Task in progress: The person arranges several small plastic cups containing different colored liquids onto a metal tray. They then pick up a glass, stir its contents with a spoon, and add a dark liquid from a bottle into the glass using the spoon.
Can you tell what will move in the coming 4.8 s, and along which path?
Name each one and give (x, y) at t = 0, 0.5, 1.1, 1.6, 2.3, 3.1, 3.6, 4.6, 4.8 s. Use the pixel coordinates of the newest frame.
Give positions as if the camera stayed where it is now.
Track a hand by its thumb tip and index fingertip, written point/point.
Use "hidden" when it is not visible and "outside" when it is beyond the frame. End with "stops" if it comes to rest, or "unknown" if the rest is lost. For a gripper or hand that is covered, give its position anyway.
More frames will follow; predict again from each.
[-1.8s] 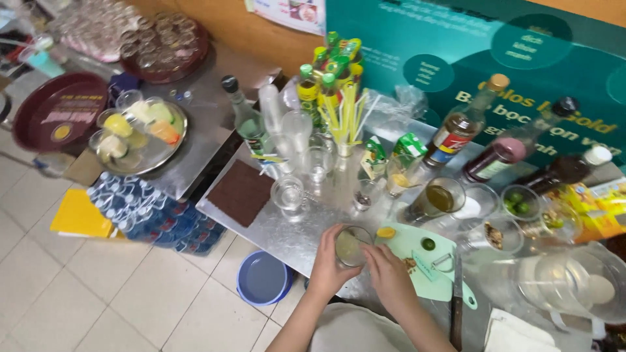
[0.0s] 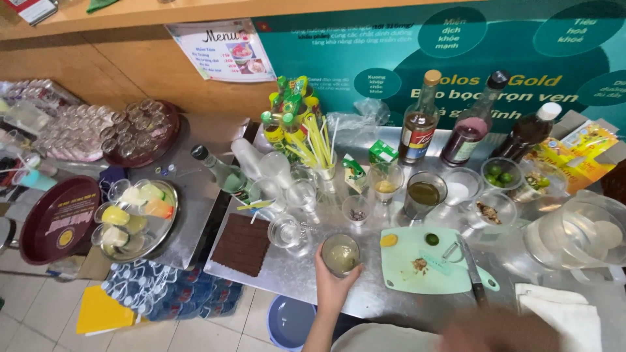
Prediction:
drinking glass with pale juice: (340, 254) (339, 258) (347, 255) (321, 270) (304, 280) (305, 273) stops
long metal spoon: (347, 261) (347, 261) (347, 261) (318, 277) (309, 293) (302, 277) (303, 276) (277, 284) (279, 277)
left hand: (361, 266)/(324, 243) (360, 268)/(322, 245) (346, 260)/(328, 241) (320, 282)/(308, 249) (309, 302)/(295, 256) (311, 296)/(295, 248) stops

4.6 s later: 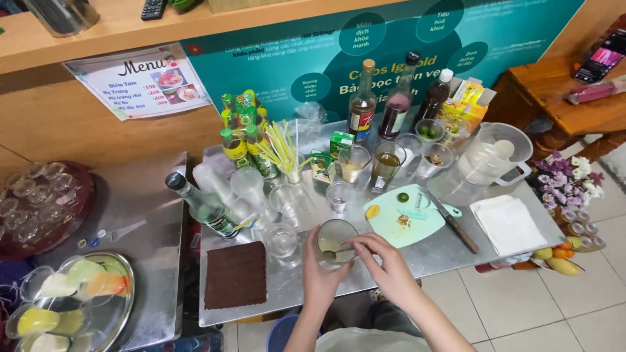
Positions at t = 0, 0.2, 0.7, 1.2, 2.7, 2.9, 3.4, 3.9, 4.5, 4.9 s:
drinking glass with pale juice: (336, 242) (337, 246) (340, 256) (339, 257) (333, 237) (338, 234) (353, 229) (372, 231) stops
long metal spoon: (342, 251) (343, 243) (343, 255) (353, 250) (369, 190) (369, 190) (369, 190) (377, 204) (384, 218) (384, 217)
left hand: (353, 260)/(318, 227) (354, 264)/(321, 230) (357, 273)/(324, 240) (358, 273)/(321, 241) (357, 236)/(313, 236) (361, 233)/(315, 230) (371, 238)/(335, 221) (383, 240)/(352, 220) (386, 238)/(354, 220) (388, 238)/(357, 219)
right hand: (358, 246)/(344, 243) (359, 246)/(345, 238) (362, 257)/(351, 253) (368, 256)/(358, 251) (416, 207)/(414, 201) (408, 211)/(406, 204) (380, 258)/(362, 233) (372, 246)/(362, 239) (393, 253)/(376, 247) (391, 240)/(378, 240)

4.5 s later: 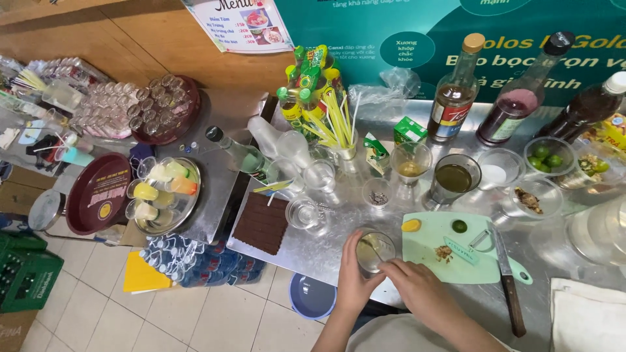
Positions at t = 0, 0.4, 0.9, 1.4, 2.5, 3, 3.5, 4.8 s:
drinking glass with pale juice: (375, 252) (376, 253) (378, 253) (372, 254) (369, 252) (370, 251) (356, 239) (345, 235)
long metal spoon: (377, 253) (384, 251) (386, 255) (391, 254) (380, 247) (373, 255) (355, 244) (355, 244)
left hand: (388, 267)/(362, 232) (390, 269)/(366, 233) (390, 271)/(367, 234) (387, 271)/(361, 234) (385, 266)/(358, 232) (386, 265)/(358, 231) (377, 252)/(340, 223) (336, 289)/(301, 277)
right hand: (396, 283)/(381, 268) (400, 269)/(390, 260) (415, 263)/(402, 257) (413, 282)/(398, 266) (394, 266)/(386, 261) (384, 269)/(375, 264) (394, 265)/(388, 243) unknown

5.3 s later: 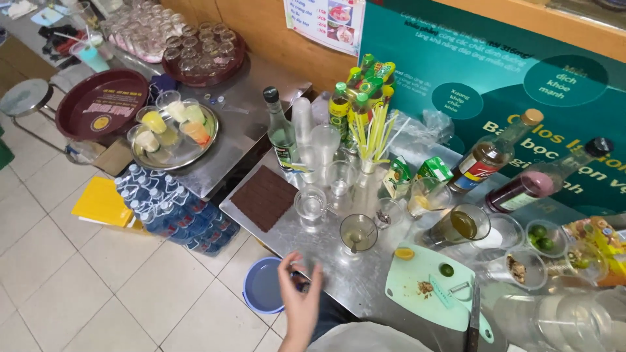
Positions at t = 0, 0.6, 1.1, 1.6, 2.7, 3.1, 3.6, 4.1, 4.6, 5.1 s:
plastic bottle of dark syrup: (500, 268) (417, 321) (326, 258) (320, 241) (319, 240) (324, 245) (327, 235) (326, 229) (305, 228) (302, 231)
white bottle cap: hidden (463, 326) (295, 212) (268, 180) (281, 162) (317, 182) (391, 193) (379, 292) (380, 286) (381, 279)
left hand: (319, 268)/(300, 255) (407, 348)/(405, 284) (302, 269)/(288, 230) (282, 240)/(280, 207) (293, 232)/(300, 202) (303, 234)/(311, 205) (306, 231)/(308, 204) (314, 223)/(318, 196) (308, 237)/(310, 210) (304, 244)/(307, 218)

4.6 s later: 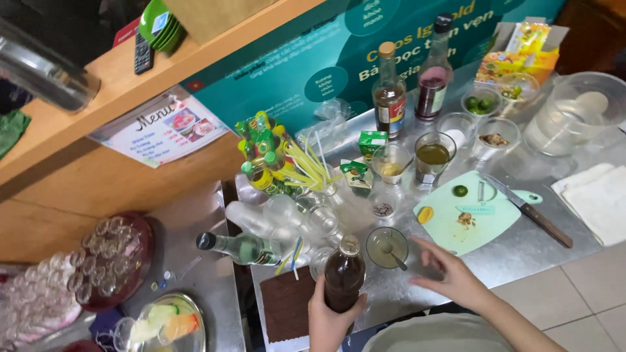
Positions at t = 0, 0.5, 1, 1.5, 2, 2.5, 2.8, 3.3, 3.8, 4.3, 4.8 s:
long metal spoon: (396, 259) (399, 256) (418, 246) (421, 244) stops
plastic bottle of dark syrup: (343, 277) (347, 282) (353, 280) stops
right hand: (413, 282)/(412, 238) (409, 274)/(397, 259) (467, 243)/(452, 243) (481, 242)/(466, 244) (483, 239)/(467, 242) (481, 239)/(465, 241) (481, 238)/(465, 241) (481, 236)/(465, 240) (479, 237)/(464, 240) stops

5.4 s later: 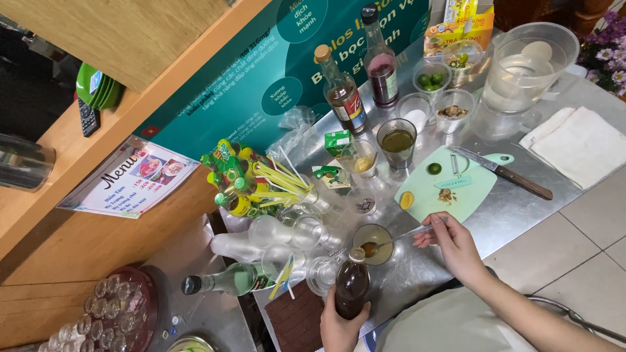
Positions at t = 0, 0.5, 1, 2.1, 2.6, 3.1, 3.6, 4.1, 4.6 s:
long metal spoon: (398, 238) (397, 239) (396, 238) (387, 248) (397, 237) stops
right hand: (435, 218)/(423, 225) (430, 218)/(420, 227) (427, 221)/(417, 228) (412, 249)/(401, 247) (439, 220)/(427, 227) (448, 217)/(434, 224) stops

